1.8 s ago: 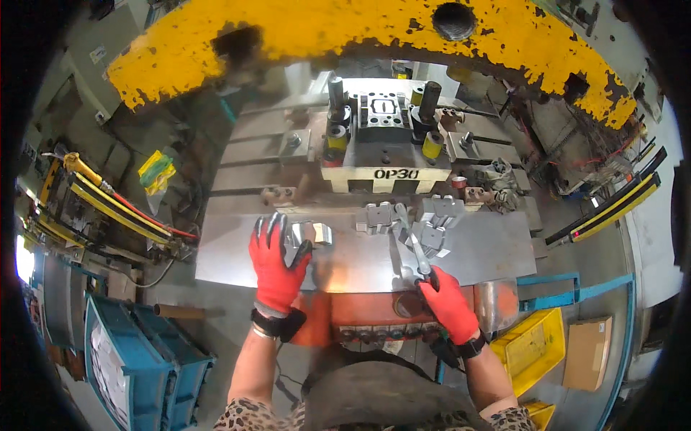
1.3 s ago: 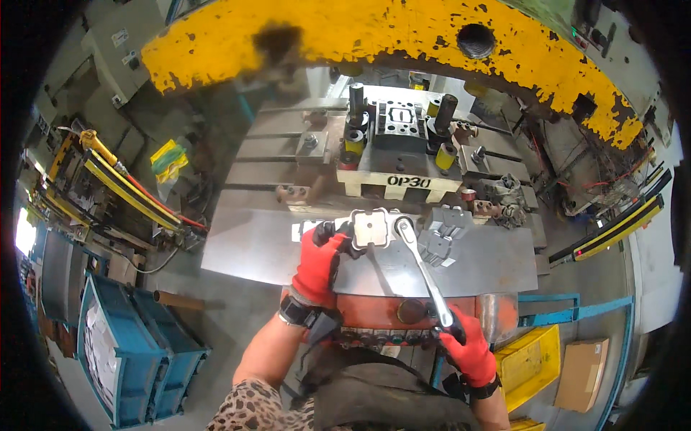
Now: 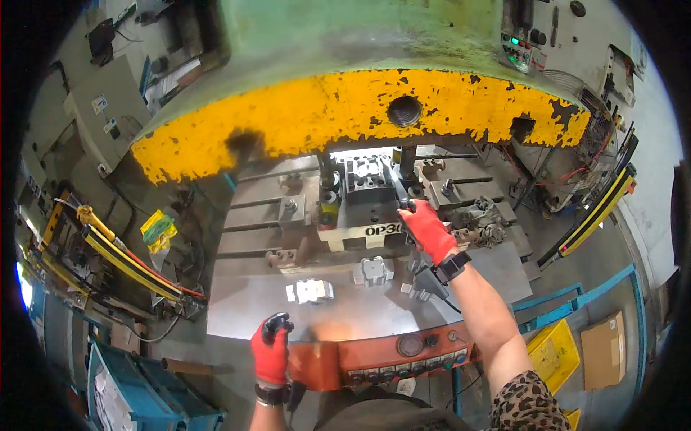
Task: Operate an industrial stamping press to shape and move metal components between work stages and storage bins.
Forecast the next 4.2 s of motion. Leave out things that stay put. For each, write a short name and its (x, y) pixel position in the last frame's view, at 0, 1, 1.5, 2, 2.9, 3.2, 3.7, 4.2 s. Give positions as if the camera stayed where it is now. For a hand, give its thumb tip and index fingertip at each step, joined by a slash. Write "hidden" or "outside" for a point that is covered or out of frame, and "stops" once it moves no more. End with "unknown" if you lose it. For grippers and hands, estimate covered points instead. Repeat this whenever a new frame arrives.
long metal pliers: (397, 189) (516, 328) hidden hidden (399, 184) (402, 195) (360, 296) (349, 317)
stamped metal plate: (366, 168) (361, 169) (361, 169) (364, 169) (369, 170) (372, 168) (314, 272) (312, 289)
left hand: (284, 328)/(283, 317) (310, 363)/(306, 351) (311, 354)/(306, 341) (313, 354)/(308, 342) (273, 350)/(254, 334) (268, 341)/(251, 323) (293, 297)/(281, 288) (297, 288)/(286, 277)
right hand: (400, 209)/(404, 218) (505, 341)/(501, 338) (489, 331)/(488, 323) (492, 331)/(490, 324) (406, 211)/(409, 218) (401, 216)/(403, 215) (387, 339)/(385, 316) (372, 353)/(368, 333)

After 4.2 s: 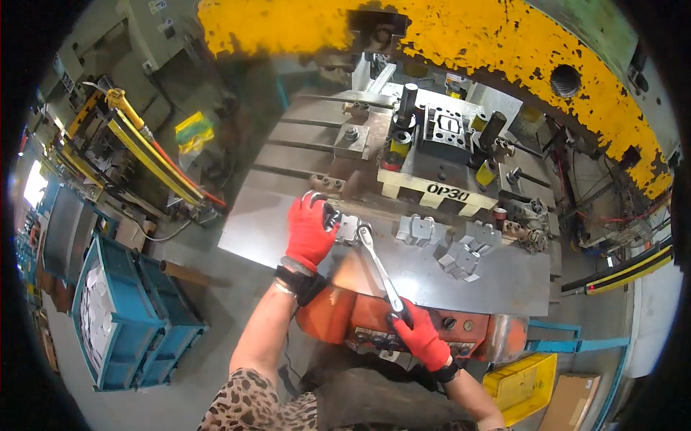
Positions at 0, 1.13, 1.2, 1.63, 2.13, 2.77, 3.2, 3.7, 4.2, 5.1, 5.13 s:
long metal pliers: (381, 272) (451, 281) (452, 286) (477, 251) (477, 159) (516, 221) (514, 341) hidden hidden (480, 151) (479, 151)
stamped metal plate: (420, 228) (406, 229) (407, 232) (439, 198) (447, 124) stops
left hand: (334, 223)/(327, 207) (385, 234)/(387, 218) (383, 233)/(387, 229) (385, 232)/(393, 235) (302, 255)/(305, 244) (271, 264)/(266, 248) (318, 296)/(319, 289) (312, 291)/(312, 284) (309, 295)/(310, 287) (293, 272)/(280, 251) (294, 272)/(281, 251)
right hand: (392, 317)/(394, 295) (452, 342)/(460, 315) (453, 346)/(463, 318) (477, 304)/(471, 289) (474, 181)/(470, 190) (503, 254)/(514, 240) (498, 352)/(497, 349) (494, 335)/(494, 330) (494, 334)/(496, 326) (472, 173)/(469, 180) (471, 170)/(468, 179)

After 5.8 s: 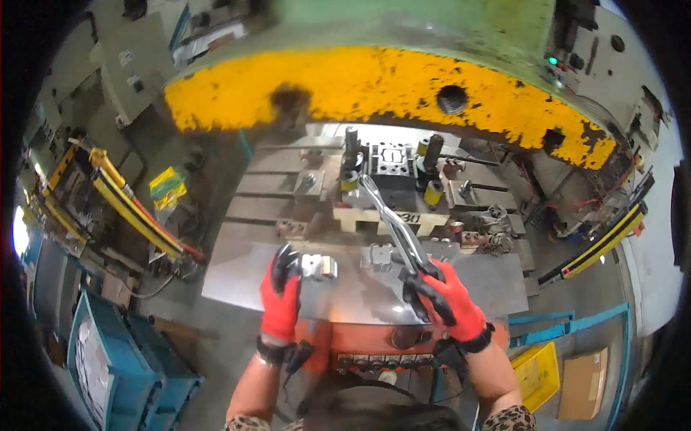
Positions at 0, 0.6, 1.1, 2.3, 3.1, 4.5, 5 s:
long metal pliers: (395, 225) (378, 312) (364, 290) (422, 289) (424, 185) (510, 347) (508, 343)
stamped metal plate: (351, 181) (332, 307) (314, 263) hidden hidden hidden hidden
stamped metal plate: (380, 255) (380, 255) (380, 255) (376, 252) (395, 157) (389, 155) (389, 155)
left hand: (293, 274)/(290, 252) (318, 302)/(339, 300) (302, 268)/(294, 252) (345, 281)/(346, 267) (298, 290)/(310, 292) (287, 335)/(290, 331) (297, 321)/(300, 317)
right hand: (423, 277)/(413, 262) (430, 358)/(418, 328) (386, 330)/(379, 314) (432, 337)/(428, 322) (428, 212)/(425, 216) (494, 361)/(498, 357) (478, 340)/(478, 334)

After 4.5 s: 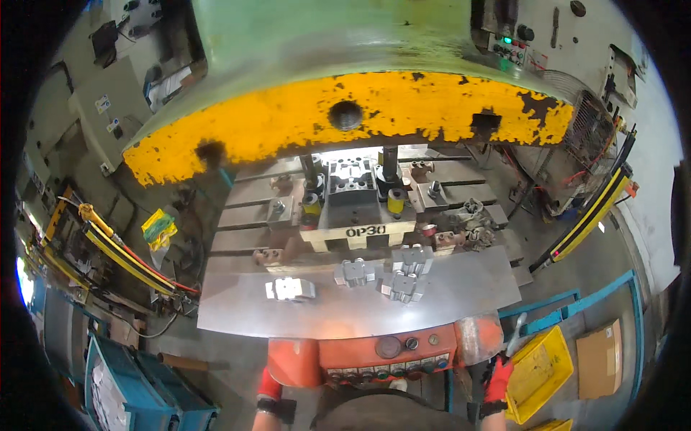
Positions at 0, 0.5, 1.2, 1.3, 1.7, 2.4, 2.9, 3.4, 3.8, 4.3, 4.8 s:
long metal pliers: (514, 338) (510, 335) (505, 330) (504, 329) (440, 239) (366, 208) (376, 318) (464, 291) (447, 295) (448, 304) (448, 304)
stack of stamped metal plates: (290, 289) (290, 289) (290, 289) (290, 289) (290, 289) (290, 289) (290, 289) (290, 289) (295, 289) (289, 291) (332, 316)
stamped metal plate: (350, 171) (350, 171) (350, 171) (350, 171) (350, 171) (323, 178) (276, 311) (282, 289) hidden hidden hidden
left hand: (282, 357)/(285, 353) (290, 342)/(293, 338) (288, 347)/(290, 343) (282, 353)/(283, 348) (244, 349)/(232, 341) (248, 311)/(233, 292) (270, 312)/(268, 298) (270, 295)/(269, 282) (283, 286)/(275, 276) (276, 295)/(270, 289) (324, 308)/(322, 298)
right hand: (497, 356)/(502, 351) (475, 338)/(474, 331) (484, 340)/(483, 336) (494, 344)/(494, 340) (443, 277)/(438, 273) (371, 245)/(372, 236) (410, 362)/(395, 347) (478, 318)/(486, 299) (433, 321)/(444, 291) (312, 284)/(304, 269) (292, 290)/(301, 291)

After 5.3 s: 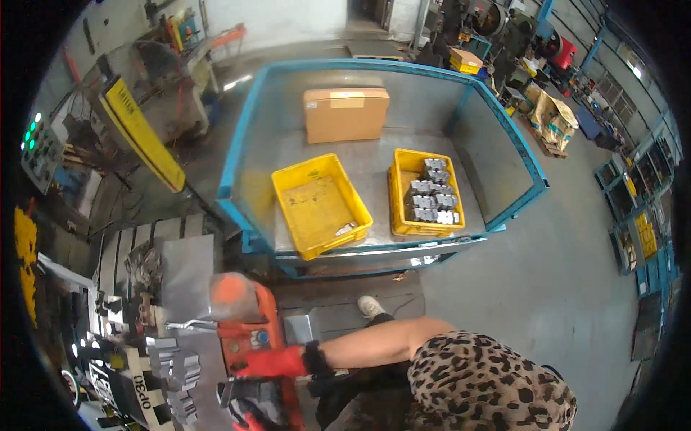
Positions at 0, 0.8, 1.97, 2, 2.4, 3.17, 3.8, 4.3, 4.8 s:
stack of stamped metal plates: (240, 397) (404, 230) (396, 266) (396, 265) (405, 235) (403, 217) (402, 217) (414, 183) (410, 178)
left hand: (273, 395)/(252, 388) (399, 240)/(382, 227) (397, 269)/(385, 255) (396, 266)/(384, 253) (403, 239)/(384, 231) (403, 217)/(387, 210) (406, 214)/(385, 210) (414, 185)/(397, 169) (408, 183)/(384, 156)
right hand: (246, 383)/(227, 374) (411, 212)/(396, 217) (399, 285)/(386, 252) (400, 282)/(385, 251) (414, 238)/(397, 221) (408, 206)/(394, 209) (401, 209)/(387, 213) (414, 182)/(401, 175) (401, 166)/(397, 173)

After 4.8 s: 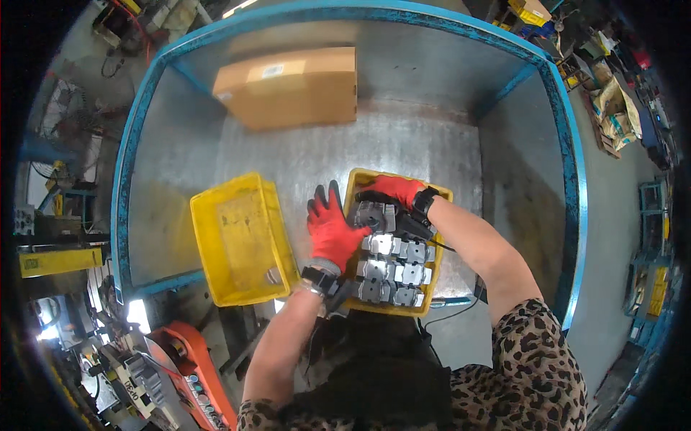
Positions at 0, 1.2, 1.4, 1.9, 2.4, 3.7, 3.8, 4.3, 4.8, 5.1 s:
long metal pliers: hidden hidden hidden hidden hidden hidden hidden (152, 360) (152, 361) (162, 393)
stack of stamped metal plates: (374, 217) (380, 225) (382, 228) (377, 229) (384, 232) hidden hidden hidden hidden hidden
left hand: (364, 230)/(330, 183) (375, 235)/(343, 197) (379, 261)/(350, 230) (379, 245)/(352, 225) (390, 254)/(360, 226) (297, 351)/(276, 338) (289, 367)/(269, 359) (241, 414)/(226, 410) (220, 430)/(205, 427) outside/(194, 430)
right hand: (361, 196)/(360, 198) (368, 212)/(373, 210) (368, 213)/(369, 212) (375, 223)/(368, 214) (393, 228)/(379, 223) (305, 332)/(286, 308) (275, 346)/(254, 325) (179, 370)/(162, 352) (163, 366)/(160, 354) (190, 402)/(174, 393)

